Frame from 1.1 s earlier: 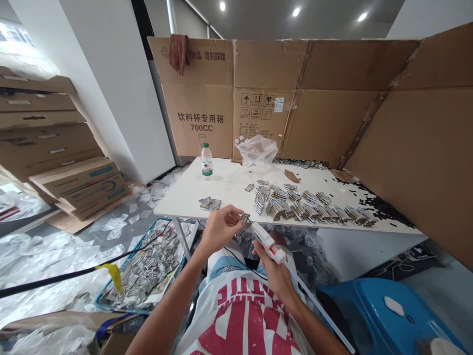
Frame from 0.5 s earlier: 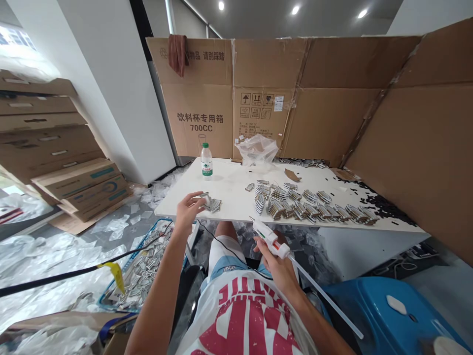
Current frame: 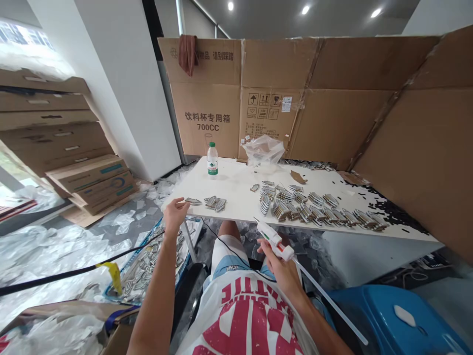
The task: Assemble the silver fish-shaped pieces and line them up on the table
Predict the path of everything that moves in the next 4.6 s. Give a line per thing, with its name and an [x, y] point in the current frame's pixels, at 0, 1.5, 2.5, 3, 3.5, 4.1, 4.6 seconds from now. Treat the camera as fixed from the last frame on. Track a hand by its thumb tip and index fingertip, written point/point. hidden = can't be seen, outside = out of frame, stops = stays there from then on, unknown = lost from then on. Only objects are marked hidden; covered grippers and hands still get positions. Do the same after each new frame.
silver fish-shaped piece: hidden [209, 197] [251, 210] [252, 213] [256, 215] stops
left hand: [187, 205]/[185, 201] [213, 204]/[209, 203] [252, 221]/[251, 218] [257, 216]/[250, 220] [261, 221]/[252, 223] stops
right hand: [264, 241]/[260, 243] [263, 242]/[258, 248] [268, 240]/[263, 249] [267, 240]/[262, 246] [266, 241]/[262, 247] [266, 241]/[266, 255] unknown

